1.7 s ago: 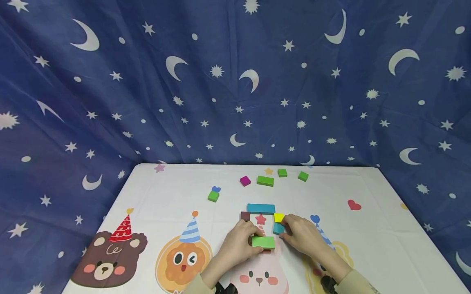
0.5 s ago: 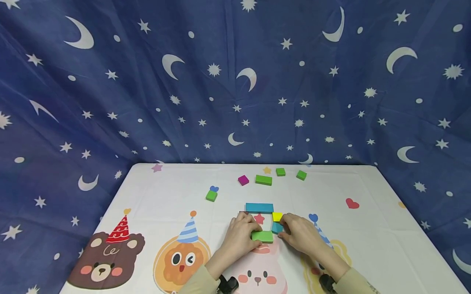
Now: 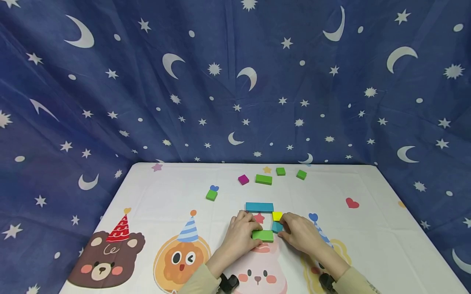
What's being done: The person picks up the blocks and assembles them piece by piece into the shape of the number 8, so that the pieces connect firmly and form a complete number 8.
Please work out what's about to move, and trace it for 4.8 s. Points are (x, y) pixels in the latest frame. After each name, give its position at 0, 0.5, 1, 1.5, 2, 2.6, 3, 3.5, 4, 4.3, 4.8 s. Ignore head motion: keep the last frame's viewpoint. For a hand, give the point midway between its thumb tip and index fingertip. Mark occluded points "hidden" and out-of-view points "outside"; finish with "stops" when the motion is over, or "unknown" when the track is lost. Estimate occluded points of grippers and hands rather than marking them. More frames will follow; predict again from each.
left hand: (262, 235) (262, 236) (260, 232) (254, 217) (250, 206) stops
right hand: (278, 228) (278, 228) (277, 229) (281, 226) (289, 217) (298, 200) (302, 186) (307, 173) (304, 172) stops

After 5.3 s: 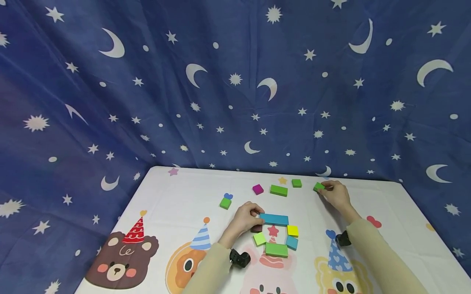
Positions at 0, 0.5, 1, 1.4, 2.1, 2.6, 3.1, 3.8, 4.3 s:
small green square block: (319, 187) (316, 188) (311, 189) (303, 191) (296, 204) (292, 211) stops
right hand: (320, 187) (317, 187) (312, 188) (305, 191) (296, 204) (292, 211) stops

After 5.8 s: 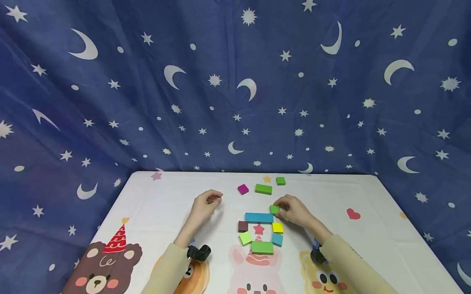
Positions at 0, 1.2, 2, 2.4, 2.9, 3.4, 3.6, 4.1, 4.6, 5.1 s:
small green square block: hidden (211, 205) (211, 205) (211, 205) (213, 204) (221, 205) (226, 206) (237, 206) (242, 208) (243, 208)
left hand: (221, 197) (211, 202) (209, 204) (209, 204) (211, 204) (219, 205) (224, 205) (235, 206) (241, 208) (241, 209)

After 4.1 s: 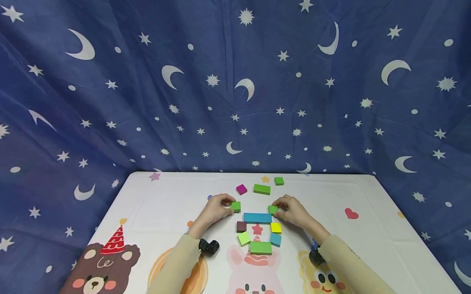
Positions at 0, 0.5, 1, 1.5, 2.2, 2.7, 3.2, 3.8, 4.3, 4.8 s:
right hand: (272, 210) (272, 210) (272, 210) (272, 209) (278, 200) (282, 185) stops

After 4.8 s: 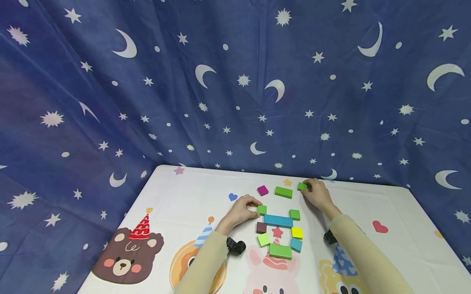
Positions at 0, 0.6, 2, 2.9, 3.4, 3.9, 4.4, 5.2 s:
small green square block: (302, 186) (305, 193) (294, 202) stops
right hand: (302, 187) (305, 193) (293, 201) stops

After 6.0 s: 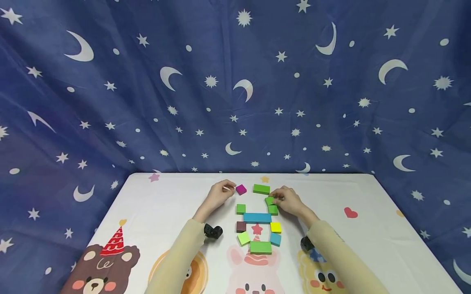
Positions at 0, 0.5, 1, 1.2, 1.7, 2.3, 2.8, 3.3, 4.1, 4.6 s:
small magenta square block: (241, 189) (241, 189) (241, 189) (241, 189) (241, 190) (242, 190) (241, 191) (241, 195) (242, 198) (243, 199)
left hand: (234, 188) (238, 185) (240, 186) (240, 187) (240, 187) (240, 188) (239, 190) (238, 194) stops

